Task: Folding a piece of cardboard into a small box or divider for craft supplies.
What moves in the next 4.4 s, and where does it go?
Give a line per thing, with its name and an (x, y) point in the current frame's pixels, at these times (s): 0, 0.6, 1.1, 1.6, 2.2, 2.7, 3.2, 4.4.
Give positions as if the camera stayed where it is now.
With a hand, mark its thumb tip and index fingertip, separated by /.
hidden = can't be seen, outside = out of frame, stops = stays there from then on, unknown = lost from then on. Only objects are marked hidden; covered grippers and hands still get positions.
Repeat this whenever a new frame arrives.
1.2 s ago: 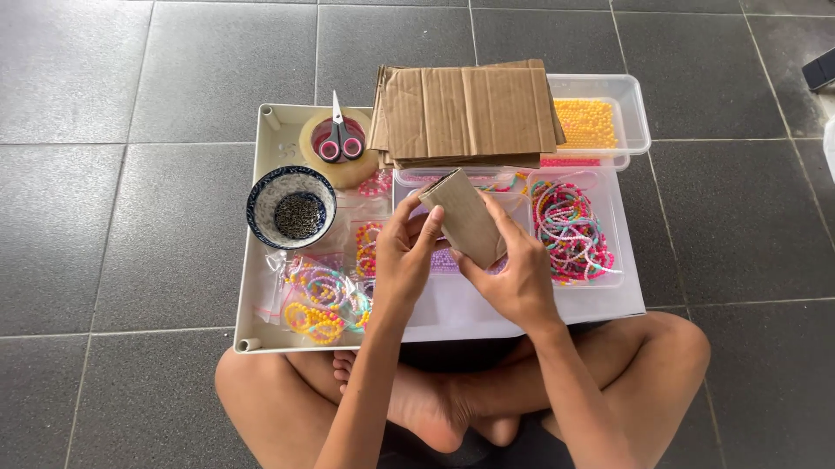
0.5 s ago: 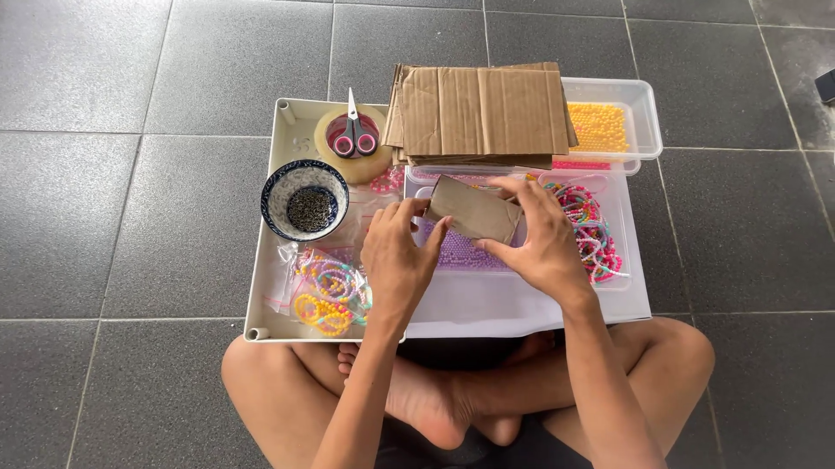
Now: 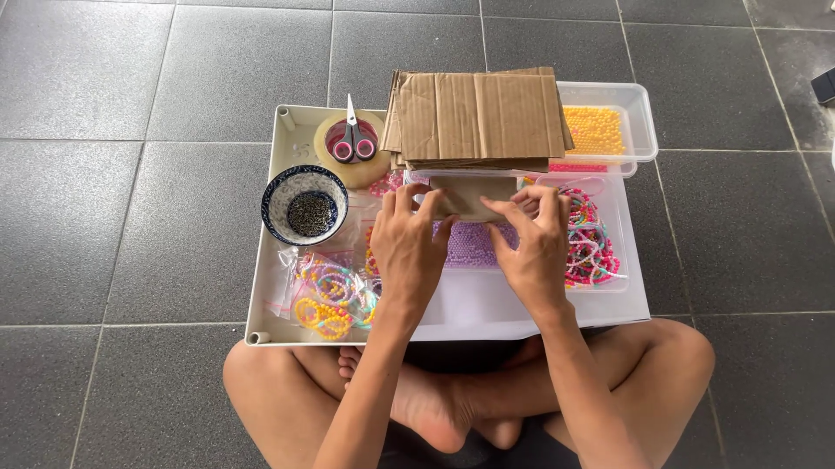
small folded cardboard packet with bead bracelets: (472, 199) (472, 196) (474, 197) (475, 201) (450, 206) (450, 206) (450, 206) (461, 212)
left hand: (452, 220)/(443, 195) (452, 212)/(442, 190) (456, 205)/(444, 190) (453, 205)/(441, 187) (412, 207)/(407, 182) (384, 235)/(398, 196) (402, 206)/(394, 193) (441, 226)/(424, 205)
right hand: (489, 227)/(488, 203) (491, 223)/(487, 207) (490, 226)/(484, 210) (487, 227)/(485, 206) (437, 234)/(421, 203) (403, 240)/(375, 175) (439, 202)/(450, 180) (461, 245)/(456, 211)

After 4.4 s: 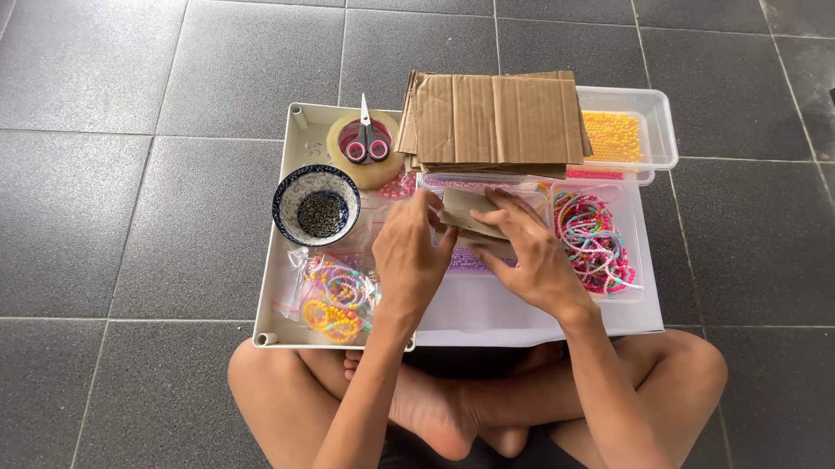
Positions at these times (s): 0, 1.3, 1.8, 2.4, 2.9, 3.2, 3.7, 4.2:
left hand: (455, 231)/(438, 209) (454, 247)/(458, 198) (469, 230)/(435, 183) (493, 236)/(453, 182) (496, 221)/(451, 188) (476, 215)/(456, 220) (469, 223)/(470, 208) (450, 222)/(452, 208)
right hand: (474, 251)/(471, 216) (480, 237)/(465, 222) (493, 239)/(481, 215) (483, 243)/(487, 217) (471, 240)/(493, 209) (465, 231)/(478, 209) (475, 239)/(481, 208) (511, 219)/(512, 203)

